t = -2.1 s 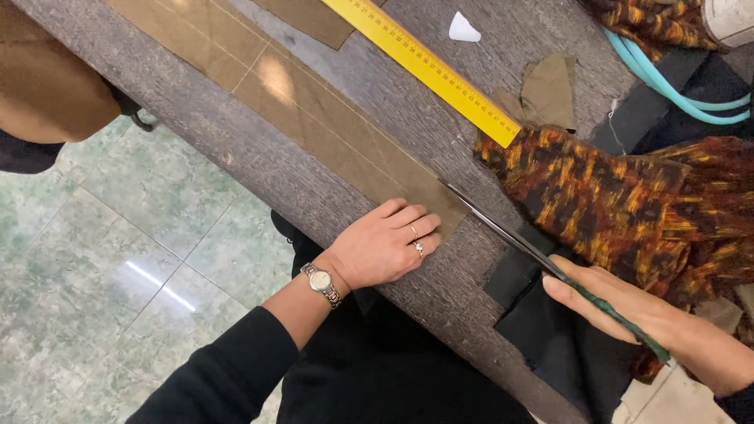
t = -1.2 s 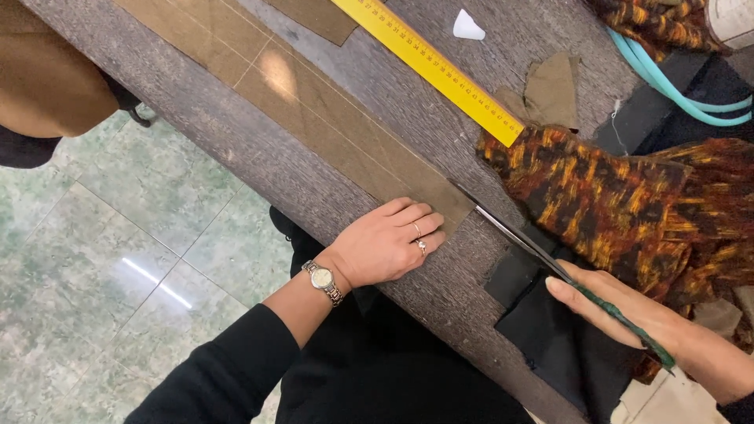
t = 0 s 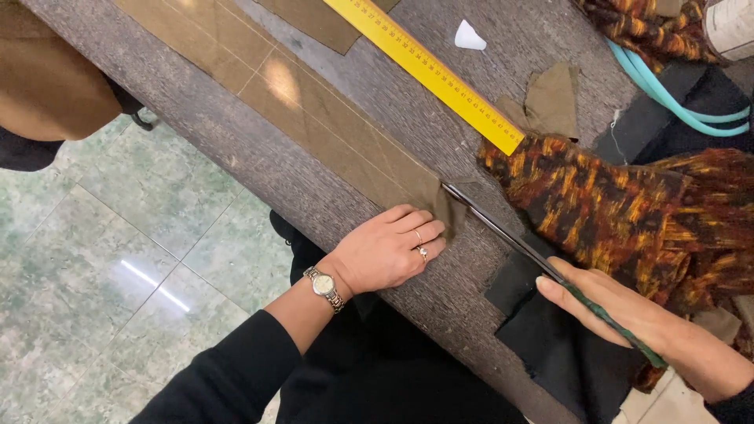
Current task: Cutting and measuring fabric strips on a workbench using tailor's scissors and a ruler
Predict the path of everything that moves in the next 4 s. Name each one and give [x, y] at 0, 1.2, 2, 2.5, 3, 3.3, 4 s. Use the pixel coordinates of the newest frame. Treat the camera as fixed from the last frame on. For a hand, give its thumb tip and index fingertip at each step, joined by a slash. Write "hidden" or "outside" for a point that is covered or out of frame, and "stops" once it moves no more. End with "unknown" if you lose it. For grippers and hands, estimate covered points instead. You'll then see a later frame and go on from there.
green-handled tailor's scissors: [549, 269] [539, 262] [527, 249] [521, 248] [514, 243] [504, 234] [494, 228]
right hand: [538, 284]/[545, 256] [527, 274]/[525, 243] [512, 260]/[504, 234] [509, 260]/[523, 233] [499, 253]/[494, 264] [486, 243]/[501, 225] [473, 234]/[490, 218]

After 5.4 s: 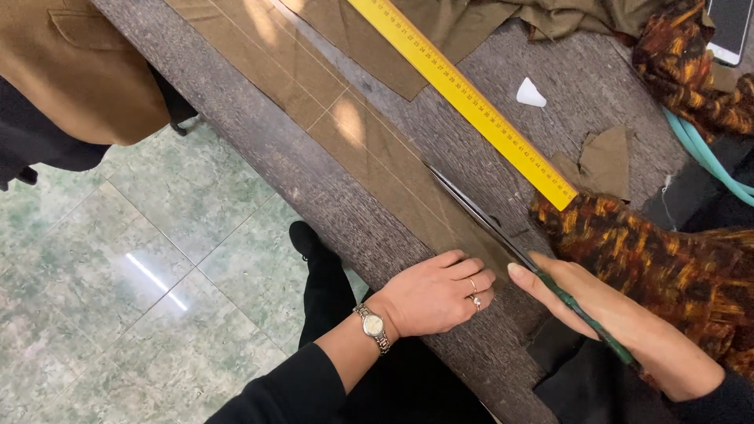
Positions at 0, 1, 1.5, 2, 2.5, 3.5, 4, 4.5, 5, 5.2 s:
green-handled tailor's scissors: [527, 260] [501, 237] [494, 236] [488, 230] [483, 241] [482, 240] [468, 218] [467, 217] [452, 202] [449, 200]
left hand: [482, 298]/[487, 292] [389, 214]/[401, 204] [323, 139]/[334, 121] [328, 152]/[343, 130] [323, 148]/[340, 128] [334, 183]/[358, 165] stops
right hand: [504, 268]/[523, 298] [484, 243]/[501, 230] [475, 241]/[497, 233] [468, 232]/[488, 226] [463, 247]/[485, 235] [470, 237]/[488, 237] [452, 229]/[476, 252] [448, 228]/[476, 255] [433, 208]/[454, 238] [431, 206]/[461, 234]

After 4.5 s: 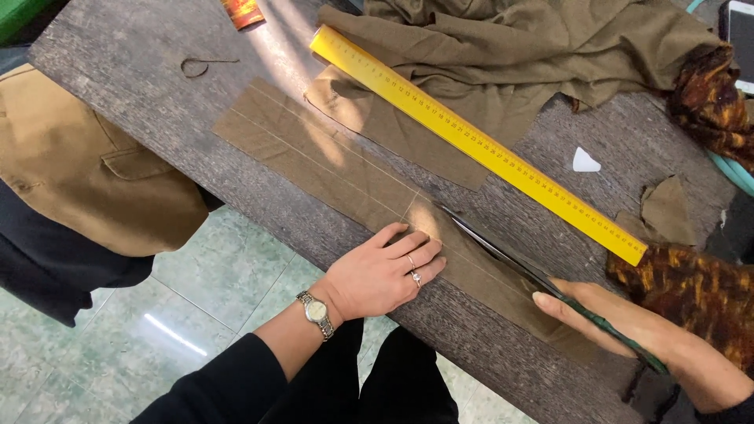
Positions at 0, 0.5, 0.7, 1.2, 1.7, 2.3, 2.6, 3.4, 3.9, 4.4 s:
green-handled tailor's scissors: [548, 284] [537, 277] [532, 274] [532, 272] [513, 259] [513, 256] [494, 242] [476, 230] [467, 226] [455, 214]
left hand: [423, 284]/[443, 261] [423, 284]/[443, 261] [424, 285]/[443, 262] [425, 286]/[443, 260] [425, 278]/[443, 261] [425, 281]/[443, 262] [424, 276]/[440, 260] [422, 273]/[440, 261] [422, 273]/[439, 259] [328, 191]/[343, 193]
right hand: [533, 299]/[564, 319] [523, 289]/[546, 311] [518, 285]/[551, 306] [520, 285]/[532, 265] [495, 267]/[527, 288] [495, 266]/[531, 279] [479, 252]/[507, 273] [459, 239]/[486, 262] [446, 234]/[475, 260] [439, 225]/[473, 247]

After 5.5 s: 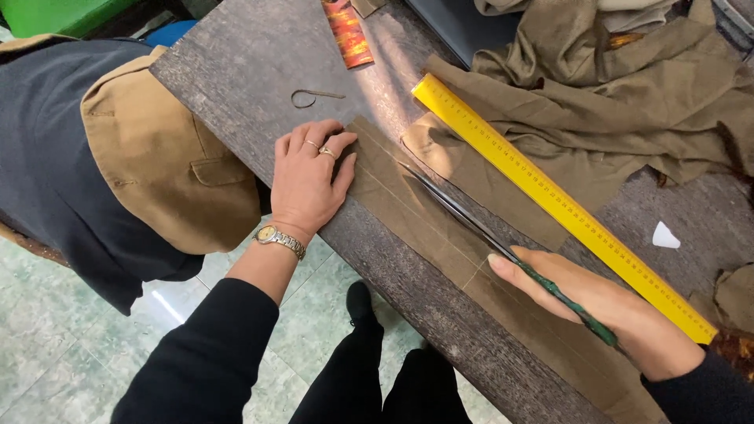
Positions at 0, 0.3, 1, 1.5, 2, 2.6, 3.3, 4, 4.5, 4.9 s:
green-handled tailor's scissors: [507, 252] [509, 254] [507, 249] [500, 244] [493, 235] [494, 233] [482, 222] [459, 204] [526, 225] [632, 297]
thin brown fabric offcut: hidden hidden hidden hidden hidden hidden hidden hidden [476, 206] [520, 263]
left hand: [351, 153]/[354, 139] [352, 154]/[353, 138] [353, 157]/[355, 138] [354, 155]/[352, 137] [353, 155]/[352, 137] [354, 153]/[349, 134] [354, 154]/[349, 134] [354, 156]/[349, 133] [356, 153]/[357, 134] [510, 257]/[517, 229]
right hand: [492, 261]/[528, 279] [490, 259]/[526, 279] [481, 247]/[504, 276] [488, 249]/[510, 276] [487, 244]/[499, 269] [479, 230]/[488, 254] [464, 222]/[485, 249] [443, 203]/[460, 231] [503, 228]/[500, 248] [610, 303]/[632, 333]

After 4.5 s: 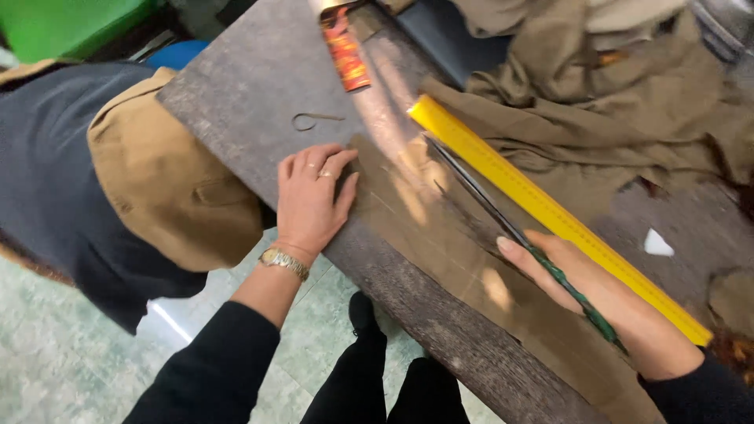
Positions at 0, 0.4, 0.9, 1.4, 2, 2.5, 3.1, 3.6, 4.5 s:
green-handled tailor's scissors: [520, 238] [625, 306] [627, 334] [623, 341] [681, 414] outside outside outside outside
thin brown fabric offcut: [471, 220] [516, 273] [409, 89] [319, 115] [302, 111] [302, 111] [302, 111] hidden hidden
left hand: [353, 173]/[353, 154] [506, 268]/[512, 240] [378, 12]/[382, 42] [335, 114]/[322, 85] [575, 372]/[575, 360] outside outside outside outside
right hand: [497, 242]/[496, 261] [603, 313]/[627, 341] [609, 338]/[609, 365] [604, 346]/[591, 362] outside/[665, 395] outside outside outside outside

